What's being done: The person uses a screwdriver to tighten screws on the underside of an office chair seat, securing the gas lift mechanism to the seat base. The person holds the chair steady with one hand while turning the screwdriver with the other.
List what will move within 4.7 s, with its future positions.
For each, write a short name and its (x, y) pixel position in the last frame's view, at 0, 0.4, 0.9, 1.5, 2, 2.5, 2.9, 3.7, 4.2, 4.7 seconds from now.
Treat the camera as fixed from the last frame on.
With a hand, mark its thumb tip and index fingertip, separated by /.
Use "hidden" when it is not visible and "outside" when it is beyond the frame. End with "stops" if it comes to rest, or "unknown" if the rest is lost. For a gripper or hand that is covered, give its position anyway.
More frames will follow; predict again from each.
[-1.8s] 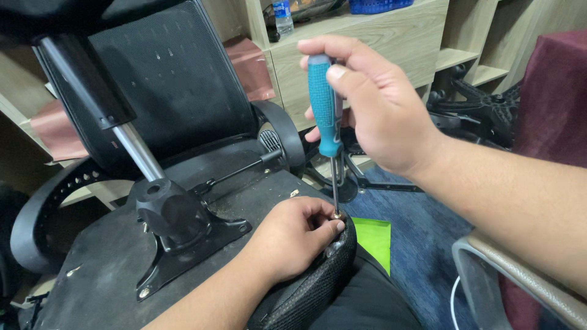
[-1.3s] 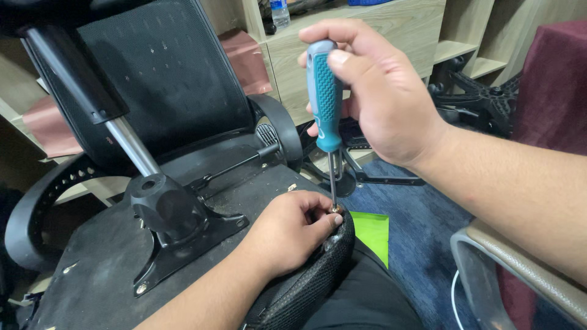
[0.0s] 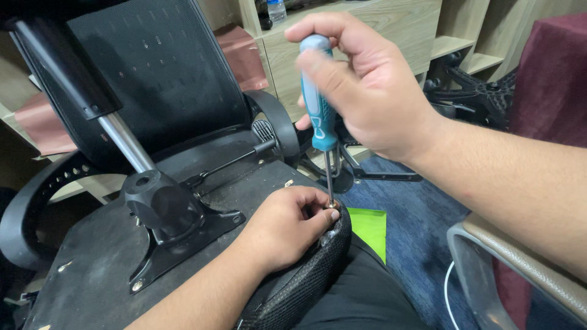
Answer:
teal and gray screwdriver: (322, 117) (323, 120) (306, 123) (297, 129) (306, 122) (312, 123) (315, 121) (310, 123) stops
right hand: (297, 62)/(281, 27) (296, 80)/(288, 49) (255, 90)/(254, 50) (247, 95)/(236, 57) (264, 91)/(263, 51) (271, 88)/(266, 44) (274, 84)/(272, 39) (301, 67)/(277, 43) (282, 71)/(268, 33) (266, 83)/(262, 28)

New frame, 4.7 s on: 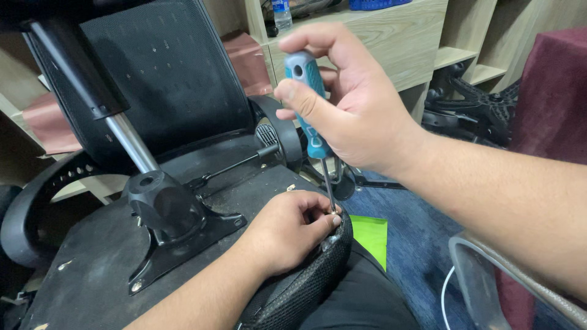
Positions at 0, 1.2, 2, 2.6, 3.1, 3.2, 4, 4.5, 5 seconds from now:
teal and gray screwdriver: (314, 129) (321, 129) (318, 131) (325, 130) (321, 134) (317, 134) (322, 134) stops
right hand: (275, 90)/(273, 38) (286, 86)/(281, 50) (285, 84)/(278, 50) (286, 89)/(282, 56) (281, 98)/(280, 65) (312, 82)/(288, 55) (286, 91)/(284, 60) (291, 83)/(285, 53) (287, 89)/(279, 51)

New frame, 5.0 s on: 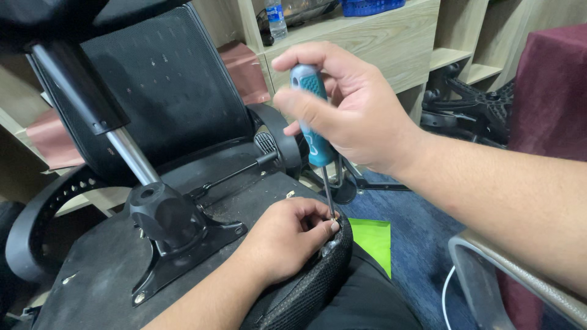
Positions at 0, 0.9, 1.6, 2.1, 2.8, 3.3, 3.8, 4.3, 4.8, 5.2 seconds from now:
left hand: (336, 228)/(331, 229) (337, 222)/(338, 217) (335, 222)/(338, 218) (334, 221)/(337, 217) (335, 223)/(338, 219) (338, 224)/(339, 218) (337, 226)/(338, 219) (337, 228)/(338, 224) stops
right hand: (281, 100)/(272, 63) (283, 101)/(286, 81) (313, 82)/(290, 72) (293, 84)/(275, 58) (311, 82)/(290, 60) (313, 75)/(288, 59) (311, 81)/(299, 64) (310, 82)/(296, 68) (316, 82)/(290, 64) (298, 99)/(273, 75)

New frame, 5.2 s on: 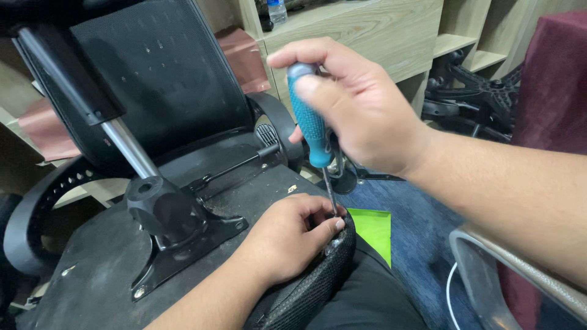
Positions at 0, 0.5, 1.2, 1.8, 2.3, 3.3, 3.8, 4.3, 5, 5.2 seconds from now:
teal and gray screwdriver: (316, 138) (315, 138) (321, 134) (316, 134) (322, 132) (327, 130) (320, 131) stops
right hand: (299, 87)/(272, 61) (294, 96)/(276, 63) (307, 82)/(289, 62) (315, 76)/(285, 57) (320, 69)/(298, 56) (331, 74)/(310, 45) (319, 79)/(300, 47) (303, 90)/(289, 55) (296, 106)/(289, 59) (318, 85)/(298, 52)

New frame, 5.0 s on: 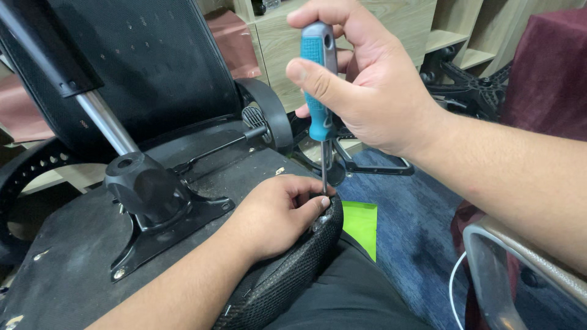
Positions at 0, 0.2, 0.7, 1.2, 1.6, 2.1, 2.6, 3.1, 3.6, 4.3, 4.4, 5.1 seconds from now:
right hand: (294, 74)/(289, 22) (319, 51)/(298, 16) (303, 53)/(290, 15) (303, 46)/(289, 21) (304, 42)/(287, 2) (299, 52)/(282, 18) (297, 66)/(296, 28) (300, 53)/(288, 29) (297, 66)/(290, 28) (317, 50)/(292, 18) (293, 59)/(278, 15) (326, 50)/(301, 22)

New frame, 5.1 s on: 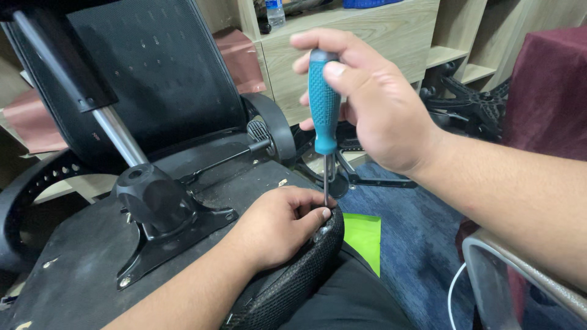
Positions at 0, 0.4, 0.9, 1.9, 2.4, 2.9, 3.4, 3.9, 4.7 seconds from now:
right hand: (329, 77)/(306, 52) (300, 85)/(289, 48) (333, 74)/(309, 52) (334, 76)/(305, 54) (322, 74)/(296, 50) (305, 82)/(286, 53) (293, 97)/(293, 59) (293, 106)/(289, 63) (298, 95)/(288, 36)

